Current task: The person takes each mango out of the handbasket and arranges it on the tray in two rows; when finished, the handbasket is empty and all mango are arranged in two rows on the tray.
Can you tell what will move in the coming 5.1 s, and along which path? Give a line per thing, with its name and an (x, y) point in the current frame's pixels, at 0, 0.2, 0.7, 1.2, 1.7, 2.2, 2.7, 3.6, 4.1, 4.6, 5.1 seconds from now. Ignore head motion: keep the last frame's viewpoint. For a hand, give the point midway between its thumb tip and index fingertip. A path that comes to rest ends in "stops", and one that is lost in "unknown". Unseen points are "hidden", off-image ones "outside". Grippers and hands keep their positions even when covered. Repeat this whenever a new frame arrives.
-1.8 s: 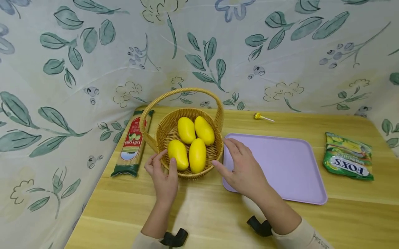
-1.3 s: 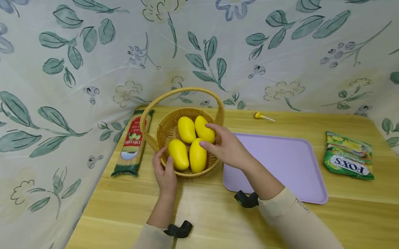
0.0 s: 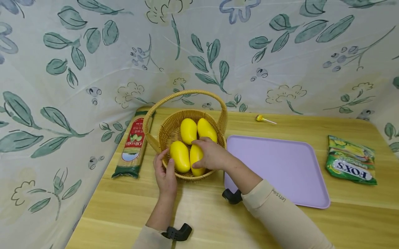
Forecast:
yellow mango: (197, 159) (197, 159) (200, 147) (210, 146) (230, 156) (253, 141) (244, 138) (236, 141) (237, 141) (239, 142) (236, 142)
right hand: (195, 154) (194, 154) (200, 142) (213, 141) (228, 151) (254, 131) (247, 134) (240, 140) (242, 139) (245, 138) (242, 140)

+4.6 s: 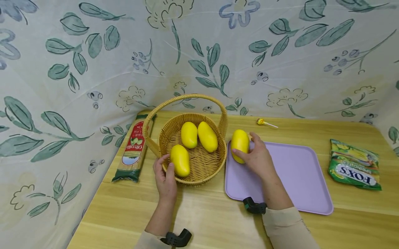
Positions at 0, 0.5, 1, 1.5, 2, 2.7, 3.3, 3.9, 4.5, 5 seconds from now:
yellow mango: (180, 160) (180, 160) (180, 160) (180, 160) (180, 160) (180, 160) (180, 161) (179, 160) (183, 145) (199, 148)
right hand: (246, 142) (243, 143) (245, 137) (204, 161) (180, 155) (176, 151) (176, 153) (177, 155) (182, 145) (200, 149)

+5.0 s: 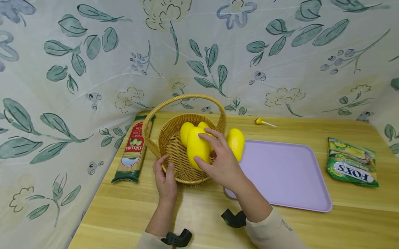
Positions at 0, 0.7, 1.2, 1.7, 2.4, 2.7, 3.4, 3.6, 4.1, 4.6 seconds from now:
yellow mango: (198, 148) (231, 162) (257, 146) (271, 145) (269, 150) (269, 150) (276, 151) stops
right hand: (199, 148) (232, 160) (260, 143) (276, 138) (275, 143) (275, 143) (278, 140) (270, 139) (235, 153) (200, 150)

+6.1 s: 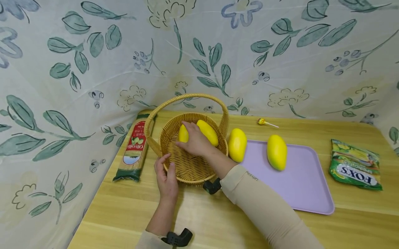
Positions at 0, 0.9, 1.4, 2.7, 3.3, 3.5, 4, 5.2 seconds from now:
yellow mango: (185, 134) (184, 134) (183, 126) (212, 158) (229, 177) (238, 178) stops
right hand: (182, 132) (184, 132) (186, 123) (214, 153) (231, 172) (240, 170) stops

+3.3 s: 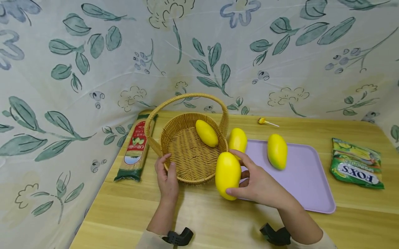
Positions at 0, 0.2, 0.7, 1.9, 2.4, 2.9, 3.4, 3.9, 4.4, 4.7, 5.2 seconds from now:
yellow mango: (228, 176) (237, 176) (238, 177) (237, 179) (238, 174) stops
yellow mango: (207, 133) (207, 133) (207, 133) (207, 133) (207, 133) (207, 133) (207, 133) (196, 133) (192, 137) stops
right hand: (231, 171) (240, 169) (240, 171) (242, 171) (234, 172) (202, 173) (189, 133) (195, 130) (194, 135) stops

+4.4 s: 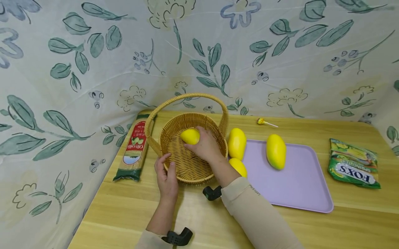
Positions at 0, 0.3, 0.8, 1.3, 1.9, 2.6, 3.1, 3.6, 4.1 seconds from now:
yellow mango: (192, 137) (192, 137) (193, 136) (192, 131) (197, 142) (211, 157) (228, 173) (258, 174) (274, 182)
right hand: (193, 135) (196, 135) (196, 135) (194, 124) (200, 132) (215, 141) (227, 160) (260, 158) (277, 167)

